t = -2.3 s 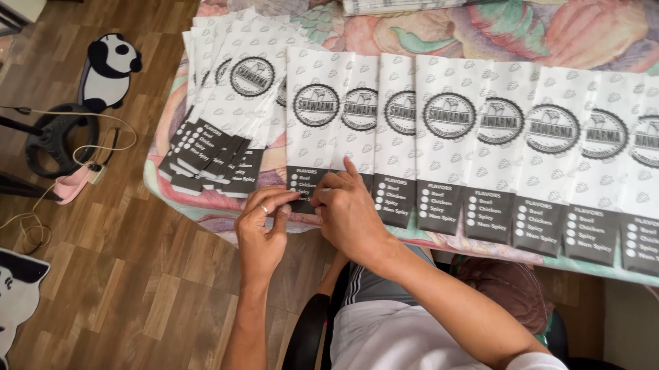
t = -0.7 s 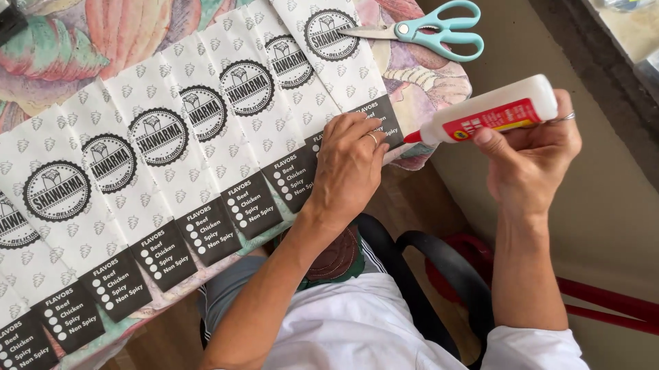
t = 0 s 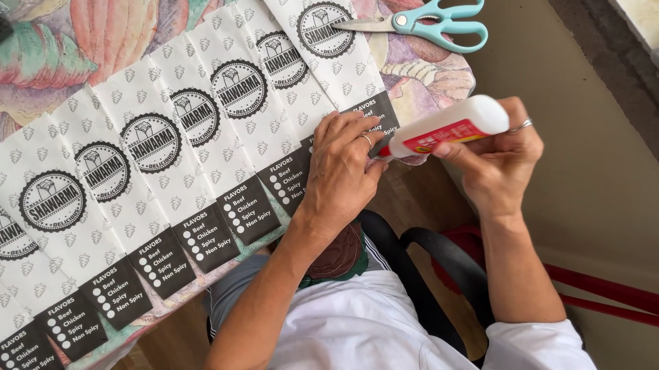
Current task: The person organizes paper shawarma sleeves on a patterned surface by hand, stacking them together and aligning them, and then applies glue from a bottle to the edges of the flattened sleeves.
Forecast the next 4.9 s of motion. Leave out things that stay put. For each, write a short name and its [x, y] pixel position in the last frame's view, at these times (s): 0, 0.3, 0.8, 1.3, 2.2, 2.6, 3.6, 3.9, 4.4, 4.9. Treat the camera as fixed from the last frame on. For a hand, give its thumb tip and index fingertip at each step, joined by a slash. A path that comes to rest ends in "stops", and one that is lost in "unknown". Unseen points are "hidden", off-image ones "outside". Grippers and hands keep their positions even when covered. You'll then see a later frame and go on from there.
white glue bottle with red label and nozzle: [445, 128] [475, 120] [486, 118] [447, 129] [484, 123] [422, 146] [438, 140] [393, 158] [398, 155] [435, 148]
left hand: [386, 164]/[381, 133] [387, 164]/[383, 136] [393, 165]/[382, 134] [366, 139]/[380, 136] [341, 146]/[343, 137] [343, 188]/[333, 160] [340, 176]/[333, 160] [322, 164]/[330, 161] [320, 171]/[334, 166] [296, 186]/[291, 179]
right hand: [434, 146]/[467, 120] [461, 135]/[508, 125] [473, 132]/[525, 126] [435, 146]/[477, 132] [473, 141]/[518, 122] [410, 168]/[446, 145] [425, 160]/[471, 148] [384, 177]/[423, 160] [393, 171]/[430, 152] [425, 170]/[469, 147]

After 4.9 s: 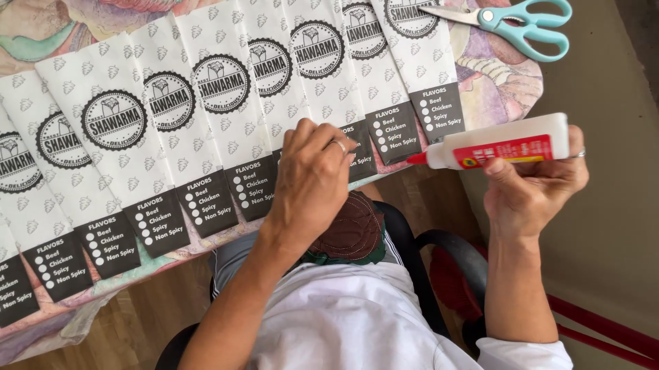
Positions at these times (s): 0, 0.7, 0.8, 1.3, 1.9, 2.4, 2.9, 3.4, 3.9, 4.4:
white glue bottle with red label and nozzle: [497, 146] [420, 161] [442, 155] [448, 151] [441, 153] [448, 149] [387, 162] [370, 169] [375, 168] [359, 172]
left hand: [353, 155]/[351, 147] [350, 192]/[344, 157] [349, 191]/[346, 157] [353, 175]/[346, 158] [327, 162]/[346, 158] [332, 164]/[344, 155] [307, 193]/[298, 171] [306, 210]/[297, 171] [311, 201]/[297, 173] [286, 183]/[298, 175]
right hand: [491, 162]/[538, 149] [409, 178]/[445, 157] [432, 172]/[478, 161] [438, 166]/[484, 163] [431, 169]/[477, 162] [438, 163]/[486, 157] [382, 181]/[429, 170] [368, 188]/[410, 168] [371, 188]/[404, 166] [361, 187]/[390, 164]

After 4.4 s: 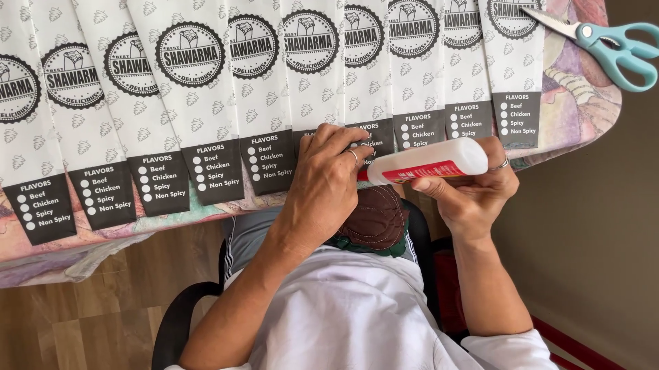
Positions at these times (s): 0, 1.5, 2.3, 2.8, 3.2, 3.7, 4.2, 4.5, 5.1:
white glue bottle with red label and nozzle: [425, 164] [415, 162] [411, 163] [377, 162] [304, 172] [362, 161] [337, 167] [330, 168] [362, 160]
left hand: [357, 160]/[370, 154] [326, 197]/[322, 161] [300, 174]/[321, 163] [275, 189]/[271, 168] [270, 208]/[264, 178] [275, 189]/[270, 168] [238, 189]/[271, 168] [239, 188]/[270, 168] [199, 181]/[202, 166]
right hand: [425, 179]/[460, 163] [408, 181]/[452, 170] [405, 181]/[448, 172] [375, 182]/[420, 163] [299, 188]/[332, 169] [355, 181]/[398, 162] [332, 185]/[368, 161] [326, 186]/[365, 162] [365, 181]/[408, 154]

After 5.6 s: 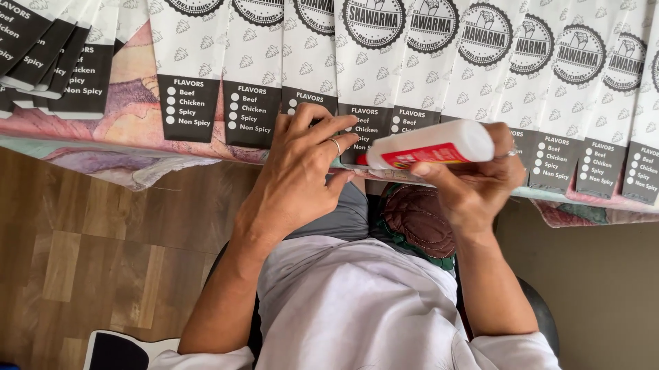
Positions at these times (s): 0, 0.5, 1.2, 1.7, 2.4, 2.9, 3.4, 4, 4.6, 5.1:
white glue bottle with red label and nozzle: [426, 148] [471, 150] [463, 155] [467, 149] [379, 137] [393, 135] [402, 132] [393, 140] [412, 133] [314, 118]
left hand: [350, 173]/[355, 137] [356, 159]/[356, 136] [339, 142]/[356, 138] [334, 141]/[356, 135] [298, 167]/[307, 137] [300, 168]/[304, 138] [301, 152]/[302, 140] [271, 147]/[306, 142] [257, 134]/[274, 114] [239, 152]/[240, 122]
right hand: [417, 165]/[462, 151] [464, 168]/[512, 157] [454, 169]/[492, 174] [458, 168]/[512, 144] [372, 155]/[414, 144] [385, 155]/[434, 147] [392, 151]/[442, 150] [383, 159]/[430, 152] [400, 153]/[453, 148] [302, 138]/[345, 122]

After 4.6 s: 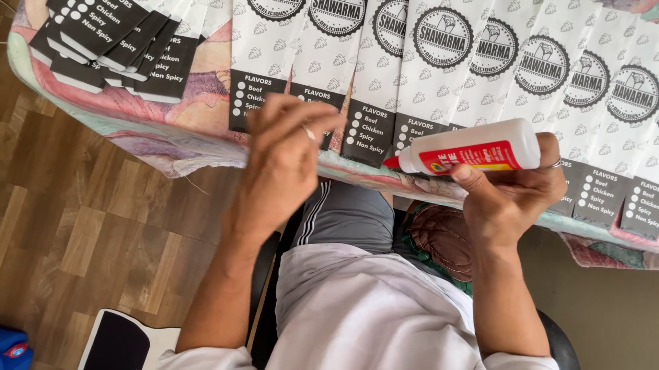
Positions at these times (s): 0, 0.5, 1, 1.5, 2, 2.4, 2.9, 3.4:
white glue bottle with red label and nozzle: [467, 150] [376, 125] [384, 123] [393, 119] [369, 120] [341, 115] [391, 110] [277, 99]
left hand: [318, 133]/[340, 117] [297, 149]/[304, 121] [293, 154]/[300, 120] [300, 141]/[301, 123] [286, 136]/[300, 119] [272, 138]/[298, 122] [244, 111]/[251, 94] [234, 139]/[239, 108]
right hand: [454, 167]/[507, 168] [362, 142]/[406, 132] [373, 142]/[420, 133] [382, 139]/[436, 135] [356, 136]/[399, 128] [330, 134]/[373, 123] [380, 130]/[434, 123] [267, 119]/[302, 104]

